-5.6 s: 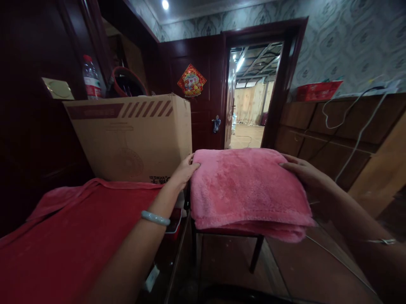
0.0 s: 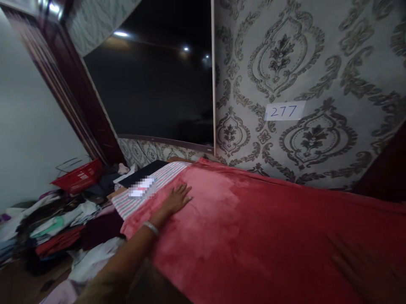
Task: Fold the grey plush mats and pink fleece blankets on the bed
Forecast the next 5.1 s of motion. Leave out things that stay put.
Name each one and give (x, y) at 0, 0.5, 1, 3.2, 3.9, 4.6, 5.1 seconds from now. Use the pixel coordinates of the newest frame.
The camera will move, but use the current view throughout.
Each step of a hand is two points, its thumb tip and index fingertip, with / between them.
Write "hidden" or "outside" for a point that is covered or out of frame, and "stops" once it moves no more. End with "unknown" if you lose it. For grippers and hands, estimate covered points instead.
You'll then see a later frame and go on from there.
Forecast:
left hand: (188, 194)/(187, 185) (164, 207)/(161, 197) (231, 202)/(226, 190) (258, 206)/(257, 193) (350, 291)/(345, 259) (348, 221)/(329, 205) outside

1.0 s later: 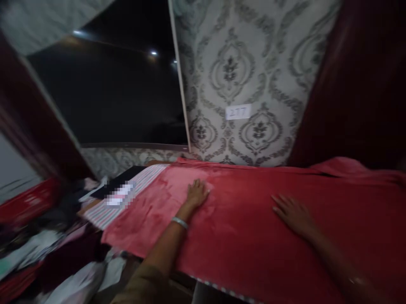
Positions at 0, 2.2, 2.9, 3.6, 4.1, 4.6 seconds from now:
left hand: (209, 192)/(204, 183) (230, 191)/(230, 181) (287, 230)/(285, 212) (284, 186)/(275, 179) (390, 263)/(385, 259) (321, 203)/(314, 190)

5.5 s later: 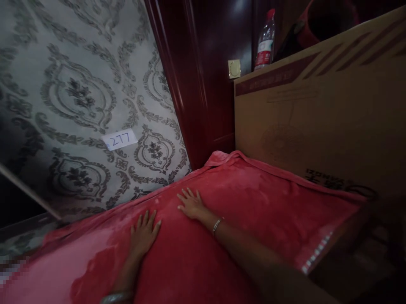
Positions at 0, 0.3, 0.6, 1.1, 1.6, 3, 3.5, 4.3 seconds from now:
left hand: (158, 222)/(154, 212) (158, 221)/(154, 211) (158, 220)/(154, 211) (188, 257)/(188, 233) (187, 272)/(189, 254) (196, 291)/(201, 257) outside (207, 301)/(211, 297)
right hand: (178, 206)/(178, 195) (222, 184)/(223, 179) (276, 187)/(280, 181) (247, 211)/(245, 197) (257, 210)/(252, 207) (251, 216)/(247, 204) (245, 234)/(237, 222) (227, 272)/(229, 277)

